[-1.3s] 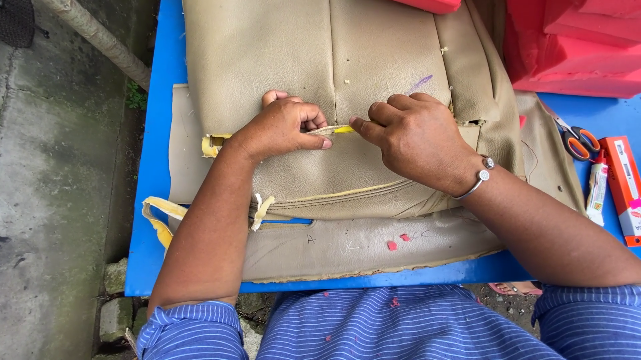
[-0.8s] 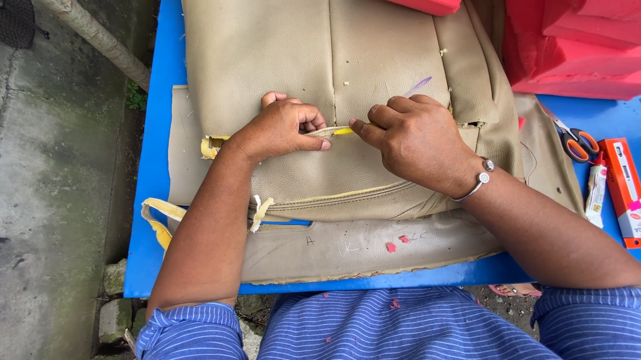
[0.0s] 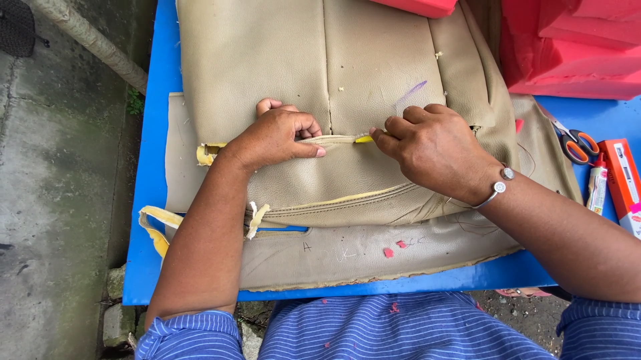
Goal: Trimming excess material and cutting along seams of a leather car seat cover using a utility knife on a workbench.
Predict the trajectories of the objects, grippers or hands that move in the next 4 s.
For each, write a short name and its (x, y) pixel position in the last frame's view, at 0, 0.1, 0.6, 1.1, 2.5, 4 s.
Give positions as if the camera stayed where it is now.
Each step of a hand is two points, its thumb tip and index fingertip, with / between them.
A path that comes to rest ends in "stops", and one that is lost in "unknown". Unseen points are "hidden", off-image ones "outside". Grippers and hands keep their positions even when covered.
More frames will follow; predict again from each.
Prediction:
yellow utility knife: (367, 139) (377, 139) (378, 121) (305, 140) (309, 137) (387, 133)
left hand: (322, 153)/(316, 141) (324, 153)/(317, 141) (291, 161)/(287, 151) stops
right hand: (391, 137)/(380, 139) (405, 138)/(390, 140) (427, 122)/(385, 108) (341, 139)/(312, 133) (328, 131)/(324, 132) (414, 127)/(407, 133)

